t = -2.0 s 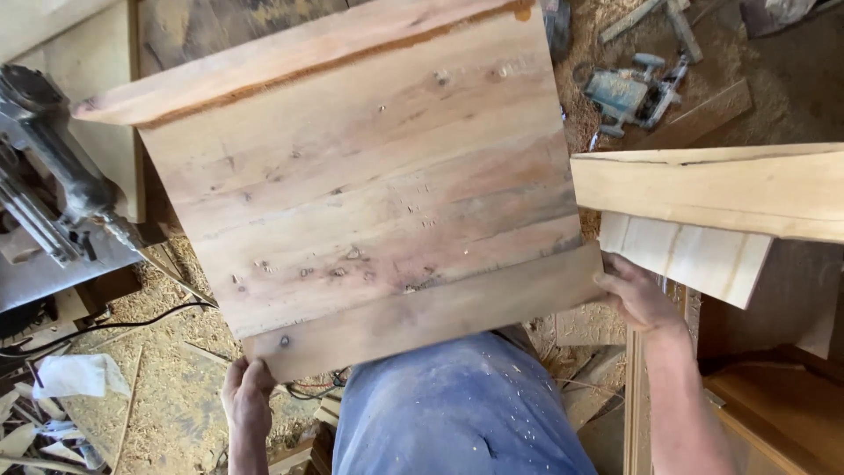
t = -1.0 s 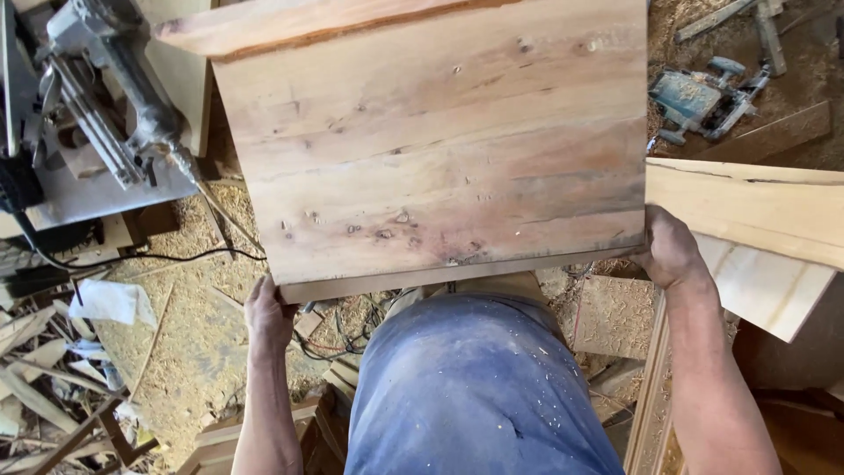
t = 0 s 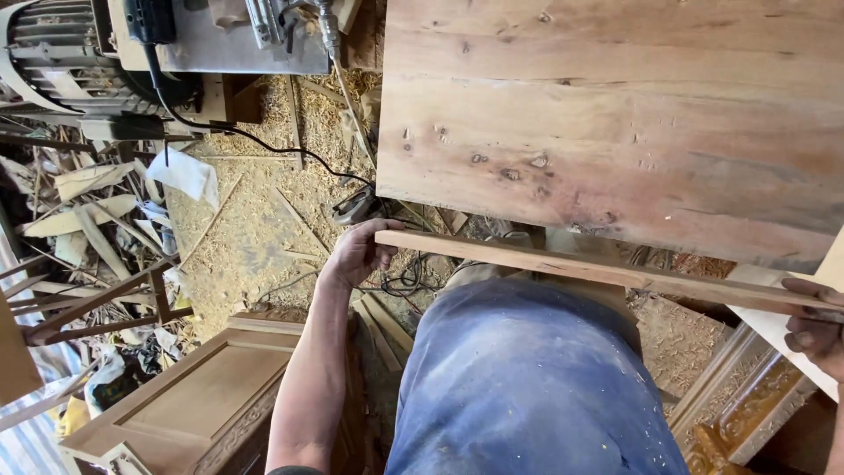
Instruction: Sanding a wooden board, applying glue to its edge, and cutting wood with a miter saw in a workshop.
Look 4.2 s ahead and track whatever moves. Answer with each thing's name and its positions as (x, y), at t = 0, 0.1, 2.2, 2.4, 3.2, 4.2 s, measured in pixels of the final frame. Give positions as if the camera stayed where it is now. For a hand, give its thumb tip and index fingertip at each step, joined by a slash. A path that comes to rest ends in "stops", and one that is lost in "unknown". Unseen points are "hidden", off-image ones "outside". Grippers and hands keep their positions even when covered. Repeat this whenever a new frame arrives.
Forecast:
narrow wooden board with a dark knot: (600, 273) (605, 275) (633, 206) (629, 207) (625, 212) (592, 275)
left hand: (389, 224)/(403, 227) (388, 228)/(404, 229) (358, 177)/(346, 163) (359, 176)/(348, 163) (357, 169)/(356, 155) (352, 239)/(358, 206)

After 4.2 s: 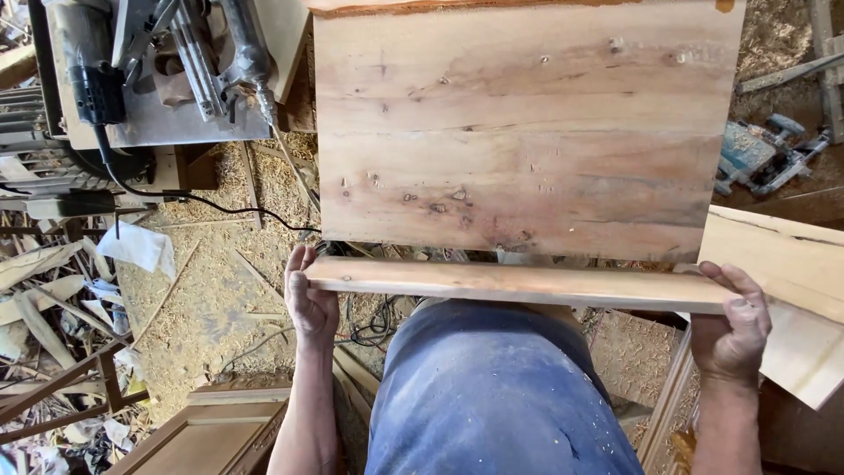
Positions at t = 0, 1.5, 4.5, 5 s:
narrow wooden board with a dark knot: (514, 284) (524, 268) hidden hidden
left hand: (295, 278)/(301, 249) (287, 249)/(302, 219) (330, 39)/(328, 38) outside
right hand: (725, 307)/(726, 271) (715, 262)/(690, 259) unknown

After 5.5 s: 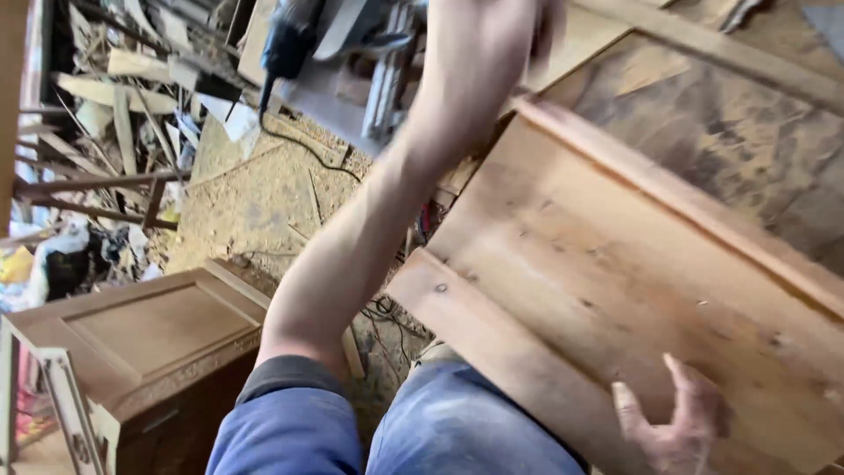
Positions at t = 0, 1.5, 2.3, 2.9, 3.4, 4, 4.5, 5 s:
narrow wooden board with a dark knot: (541, 383) (554, 384) (567, 387) (575, 403) (552, 396) (528, 397) stops
blue pen: hidden hidden hidden (336, 307) (314, 313) (350, 317) (389, 260) (391, 256)
right hand: (617, 386)/(665, 361) (570, 436)/(583, 391) (581, 438)/(595, 396) (592, 452)/(610, 409) (574, 449)/(603, 397) (477, 357)/(481, 323) (486, 356)/(489, 325) (489, 356)/(492, 325)

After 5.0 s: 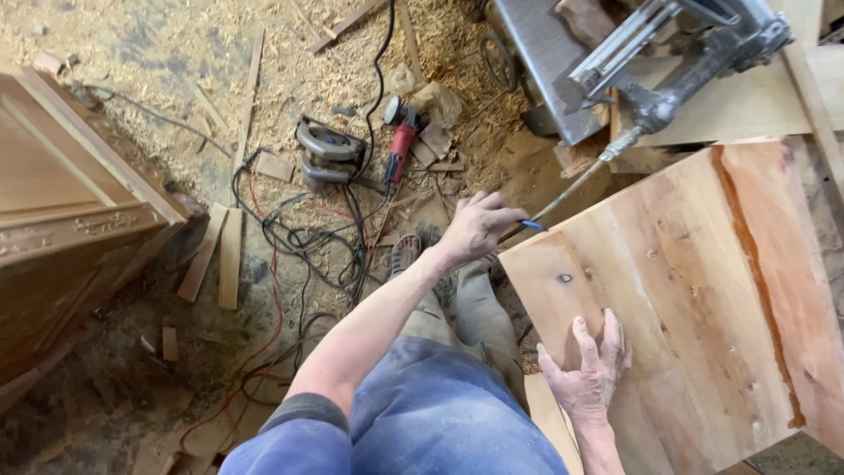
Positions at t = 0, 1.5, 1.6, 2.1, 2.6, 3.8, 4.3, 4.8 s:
narrow wooden board with a dark knot: (607, 396) (614, 396) (636, 408) (630, 440) (610, 417) (607, 416) (669, 381) (732, 392)
blue pen: (530, 224) (476, 305) (527, 347) outside outside outside outside outside
left hand: (505, 221)/(524, 218) (462, 310)/(475, 305) (503, 359)/(509, 346) (600, 456)/(642, 450) (578, 423)/(618, 421) (572, 421)/(619, 424) (665, 385)/(682, 366) (749, 393)/(739, 367)
right hand: (542, 349)/(575, 324) (537, 353)/(582, 326) (540, 381)/(578, 347) outside outside outside outside outside/(716, 433)

